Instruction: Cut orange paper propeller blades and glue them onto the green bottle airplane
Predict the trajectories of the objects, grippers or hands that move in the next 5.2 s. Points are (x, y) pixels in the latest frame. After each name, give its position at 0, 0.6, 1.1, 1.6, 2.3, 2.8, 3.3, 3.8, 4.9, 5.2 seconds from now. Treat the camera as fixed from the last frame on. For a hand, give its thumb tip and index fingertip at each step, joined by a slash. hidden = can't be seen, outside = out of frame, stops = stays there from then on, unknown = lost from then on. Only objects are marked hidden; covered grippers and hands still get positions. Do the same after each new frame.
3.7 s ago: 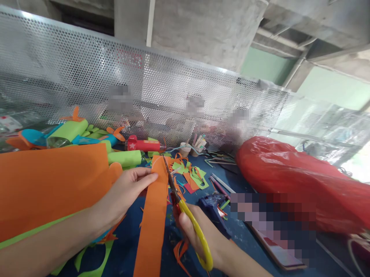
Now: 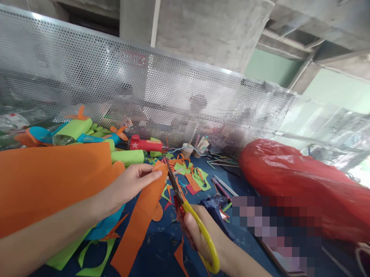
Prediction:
yellow and red handled scissors: (186, 209) (186, 209) (187, 209) (191, 206) (196, 208) (192, 211) (193, 211) (193, 209) (191, 213) (189, 214)
orange paper strip with rounded tip: (142, 214) (144, 217) (138, 216) (135, 214) (145, 177) (148, 183) (151, 186) (152, 187) (142, 182) (142, 183)
left hand: (165, 172)/(167, 178) (165, 173)/(166, 182) (164, 172)/(163, 181) (163, 171)/(163, 178) (160, 164)/(162, 168) (161, 170)/(162, 176) (163, 174)/(162, 181) (164, 176)/(163, 183) (156, 174)/(153, 180) (154, 175)/(151, 181)
right hand: (183, 212)/(186, 227) (183, 210)/(185, 228) (184, 211)/(187, 227) (186, 209)/(195, 225) (196, 214)/(188, 229) (194, 219)/(184, 230) (194, 213)/(188, 228) (195, 211)/(186, 225) (189, 219)/(191, 233) (188, 219)/(188, 233)

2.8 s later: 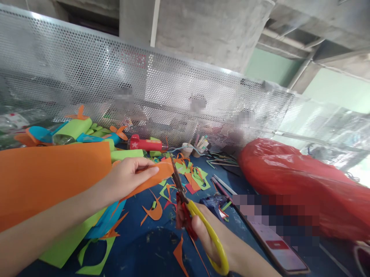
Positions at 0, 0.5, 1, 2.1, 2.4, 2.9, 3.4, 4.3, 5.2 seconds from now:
yellow and red handled scissors: (191, 209) (192, 209) (192, 207) (190, 212) (188, 213) (188, 213) (187, 214) hidden (183, 217)
orange paper strip with rounded tip: (147, 182) (150, 185) (152, 186) (142, 181) (141, 182) (141, 182) (141, 181) (144, 167) (143, 170)
left hand: (160, 169)/(161, 175) (162, 173)/(161, 180) (163, 175)/(162, 182) (155, 173)/(153, 179) (154, 174)/(150, 180) (150, 175)/(151, 179) (147, 175)/(146, 170) (159, 170)/(155, 185) (165, 175)/(167, 190)
right hand: (193, 217)/(183, 229) (193, 212)/(187, 226) (194, 210)/(185, 223) (188, 217)/(190, 231) (187, 218)/(187, 231) (186, 216)/(187, 231) (184, 218)/(189, 236) unknown

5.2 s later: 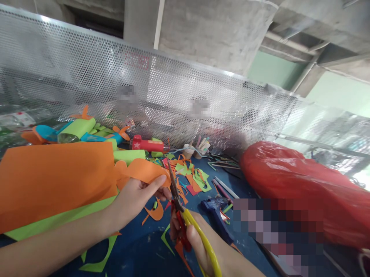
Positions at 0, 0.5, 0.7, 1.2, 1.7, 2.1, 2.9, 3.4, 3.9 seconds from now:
orange paper strip with rounded tip: (146, 170) (145, 170) (145, 169) (146, 165) (147, 163) (149, 161) (152, 163) (156, 167) (156, 168)
left hand: (167, 175)/(169, 190) (167, 176)/(170, 190) (167, 175)/(169, 187) (165, 173)/(164, 187) (165, 172)/(163, 187) (164, 168)/(162, 179) (165, 169)/(164, 180) (167, 174)/(167, 187) (170, 175)/(169, 189)
right hand: (186, 226)/(178, 234) (186, 223)/(177, 232) (185, 220)/(178, 232) (186, 219)/(184, 233) (186, 219)/(185, 234) (187, 218)/(187, 232) (186, 227)/(182, 238) (188, 227)/(180, 237) (185, 223)/(182, 236)

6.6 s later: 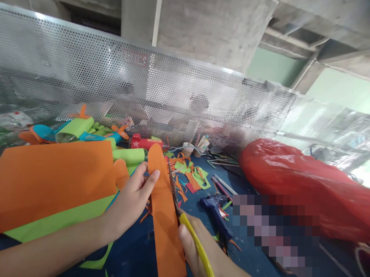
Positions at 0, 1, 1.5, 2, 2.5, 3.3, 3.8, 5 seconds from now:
orange paper strip with rounded tip: (165, 209) (162, 202) (161, 203) (161, 202) (162, 201) (164, 205) (166, 208) (167, 210)
left hand: (161, 170)/(163, 165) (155, 166)/(150, 174) (155, 167)/(154, 172) (155, 166)/(154, 171) (154, 165)/(156, 169) (160, 167)/(163, 164) stops
right hand: (175, 223)/(170, 232) (178, 223)/(173, 238) (178, 223)/(170, 238) (179, 224)/(172, 239) (176, 221)/(178, 236) (182, 220)/(170, 230) (183, 220)/(171, 230) (181, 216)/(179, 235)

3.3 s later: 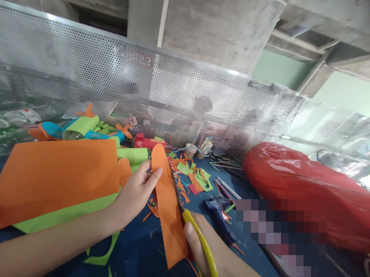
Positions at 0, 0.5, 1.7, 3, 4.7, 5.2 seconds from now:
yellow and red handled scissors: (186, 215) (187, 216) (189, 214) (188, 212) (220, 180) (192, 211)
orange paper strip with rounded tip: (168, 205) (170, 208) (171, 210) (173, 215) (171, 194) (154, 166)
left hand: (164, 167)/(168, 164) (165, 168)/(169, 164) (167, 169)/(170, 163) (171, 177)/(172, 175) (159, 189)/(164, 179) (156, 168)/(157, 160)
right hand: (186, 221)/(174, 230) (188, 221)/(174, 230) (185, 216)/(182, 236) (186, 209)/(181, 230) (198, 181)/(205, 184) (192, 197)/(185, 227)

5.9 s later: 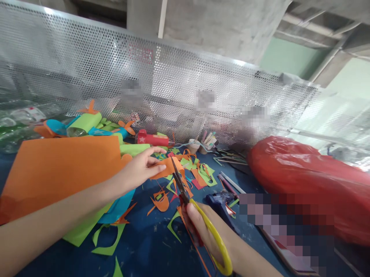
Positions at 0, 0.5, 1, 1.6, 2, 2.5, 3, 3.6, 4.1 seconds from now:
yellow and red handled scissors: (192, 208) (191, 206) (188, 206) (191, 201) (184, 203) stops
orange paper strip with rounded tip: (166, 168) (168, 170) (167, 172) (157, 174) (160, 182) (170, 221) (172, 223) (175, 224) (185, 237)
orange paper propeller blade: (127, 161) (127, 161) (127, 161) (127, 161) (127, 161) (127, 161) (130, 175) (143, 183) (162, 221)
left hand: (167, 166)/(167, 153) (169, 169)/(170, 158) (168, 170)/(168, 156) (164, 169)/(162, 164) (164, 176)/(160, 172) (172, 207)/(170, 206) (135, 178)/(138, 170) (145, 177)/(145, 181) (162, 214)/(165, 207)
right hand: (185, 202)/(190, 233) (185, 203)/(191, 235) (182, 202)/(188, 227) (180, 197)/(191, 212) (185, 201)/(187, 202) (175, 204)/(174, 202) (175, 205)/(174, 208) (175, 206)/(173, 208) (179, 217)/(177, 216)

